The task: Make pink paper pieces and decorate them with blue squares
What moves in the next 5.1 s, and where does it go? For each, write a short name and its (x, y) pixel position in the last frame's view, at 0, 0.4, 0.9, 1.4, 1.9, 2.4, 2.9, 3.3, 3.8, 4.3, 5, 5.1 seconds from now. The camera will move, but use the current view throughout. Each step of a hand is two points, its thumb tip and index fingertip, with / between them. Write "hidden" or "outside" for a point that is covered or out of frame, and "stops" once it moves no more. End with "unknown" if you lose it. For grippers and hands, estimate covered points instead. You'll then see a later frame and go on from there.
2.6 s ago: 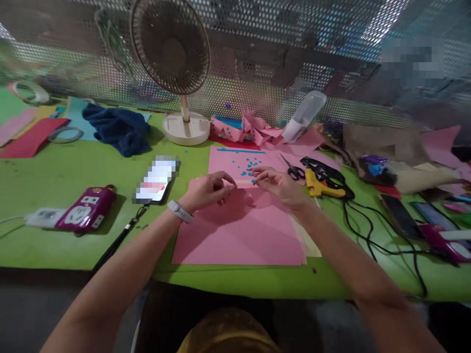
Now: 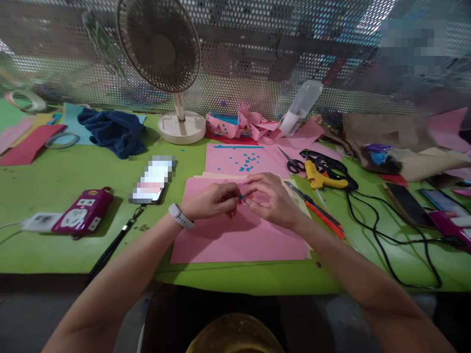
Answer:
folded pink paper piece: (247, 198) (247, 199) (232, 193) (236, 191) (236, 191) (234, 197) (235, 197) (235, 196) (235, 196) (239, 195) (235, 199) (236, 200)
small blue paper square: (241, 197) (241, 198) (241, 194) (234, 195) (234, 194) (233, 200) (233, 201) (231, 201) (231, 199) hidden hidden hidden
left hand: (238, 203)/(239, 205) (238, 204)/(238, 206) (220, 194)/(214, 188) (226, 201)/(232, 181) (226, 199)/(228, 195) (226, 204)/(224, 201) (227, 205)/(226, 201) (231, 203)/(225, 201) (230, 203)/(224, 201) (230, 204)/(227, 203) (238, 206)/(220, 204) (237, 206)/(219, 204)
right hand: (247, 200)/(245, 198) (245, 199)/(244, 201) (245, 195)/(245, 199) (236, 196)/(239, 200) (236, 194)/(239, 199) (236, 200)/(237, 203) (236, 200)/(236, 204) (235, 201)/(234, 204) (235, 201)/(233, 204) (236, 198)/(236, 192) (240, 196)/(240, 197) (239, 197)/(239, 199)

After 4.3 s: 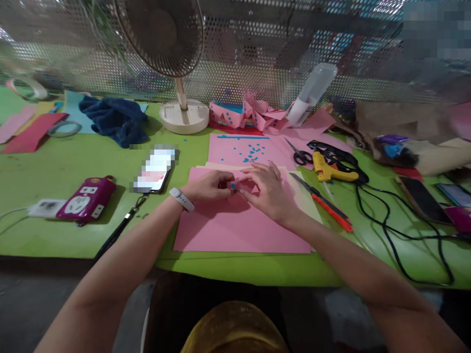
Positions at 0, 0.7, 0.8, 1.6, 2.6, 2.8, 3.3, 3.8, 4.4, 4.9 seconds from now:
folded pink paper piece: (242, 185) (239, 189) (239, 189) (254, 169) (251, 171) (254, 170) (254, 172) (260, 174) (251, 171) (251, 165)
small blue paper square: hidden hidden hidden (245, 163) (243, 166) (246, 166) (244, 168) (238, 165) (233, 160) (230, 157)
yellow hot glue gun: (326, 170) (326, 170) (326, 170) (326, 170) (326, 170) (326, 170) (326, 170) (326, 170) (321, 168) (386, 140)
left hand: (233, 194)/(230, 193) (241, 197)/(222, 194) (241, 196)/(222, 194) (243, 173)/(242, 176) (237, 164)/(234, 168) (240, 168)/(237, 172) (241, 167)/(240, 172) (237, 166)/(234, 172) (233, 159)/(228, 169) (230, 159)/(225, 165)
right hand: (239, 188)/(240, 182) (243, 186)/(243, 188) (243, 187)/(243, 189) (263, 164)/(260, 162) (258, 167)/(254, 165) (262, 164)/(257, 163) (261, 165)/(254, 165) (290, 147)/(281, 143) (335, 176)/(329, 160) (348, 147)/(343, 145)

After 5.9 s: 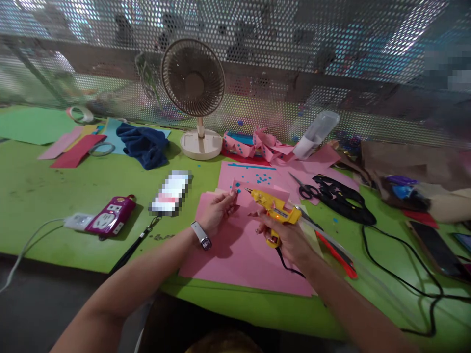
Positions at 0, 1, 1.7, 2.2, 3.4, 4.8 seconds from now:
right hand: (260, 214)/(260, 215) (265, 213)/(264, 209) (259, 219)/(258, 224) (258, 219)/(255, 222) (257, 218)/(258, 236) (256, 219)/(259, 235)

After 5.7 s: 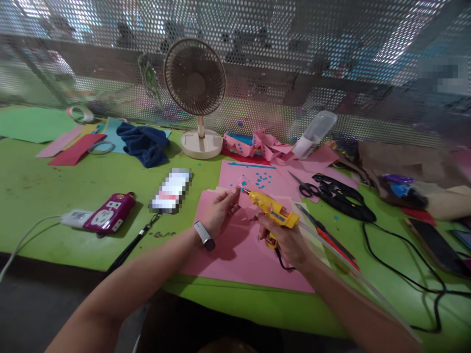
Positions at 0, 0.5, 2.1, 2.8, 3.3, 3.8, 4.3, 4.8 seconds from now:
folded pink paper piece: (248, 198) (247, 199) (261, 208) stops
yellow hot glue gun: (274, 211) (273, 210) (288, 202) stops
left hand: (240, 189)/(237, 196) (240, 189)/(238, 197) (251, 197)/(248, 205) (255, 203)/(251, 206) (253, 200)/(250, 203) (253, 202)/(249, 203) stops
right hand: (259, 215)/(261, 231) (259, 216)/(258, 228) (270, 208)/(274, 198) (268, 209)/(271, 203) stops

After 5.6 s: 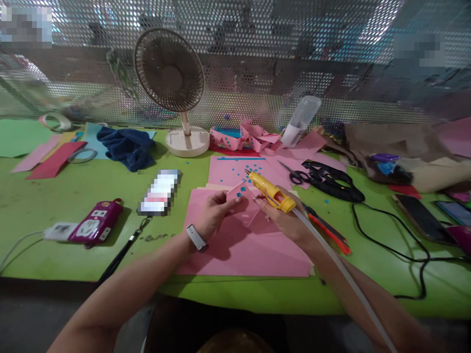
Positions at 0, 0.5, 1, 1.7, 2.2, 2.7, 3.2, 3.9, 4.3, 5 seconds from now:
folded pink paper piece: (250, 203) (249, 204) (250, 203) (250, 201) (255, 200) (258, 198) (258, 198) (244, 188) (244, 185) (246, 184)
small blue paper square: (238, 195) (238, 195) (239, 195) (241, 191) (243, 192) (248, 188) (246, 189) (238, 178) stops
yellow hot glue gun: (272, 193) (271, 194) (271, 192) (270, 194) (281, 186) (286, 183) (280, 183) (279, 207) (271, 208) (269, 210)
left hand: (243, 198)/(238, 200) (243, 198)/(238, 201) (244, 198)/(238, 203) (242, 195)/(238, 204) (236, 190)/(236, 195) (228, 182)/(236, 199) (245, 200)/(241, 205) (236, 189)/(237, 196) stops

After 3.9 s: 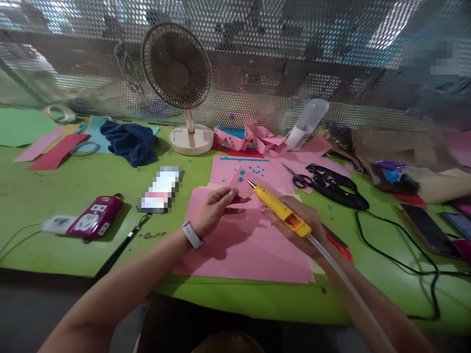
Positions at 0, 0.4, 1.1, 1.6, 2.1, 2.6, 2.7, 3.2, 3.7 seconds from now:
yellow hot glue gun: (281, 211) (272, 211) stops
right hand: (266, 213)/(267, 208) (264, 217)/(267, 214) (260, 217)/(270, 221) (260, 215)/(273, 221) (260, 216)/(275, 223) stops

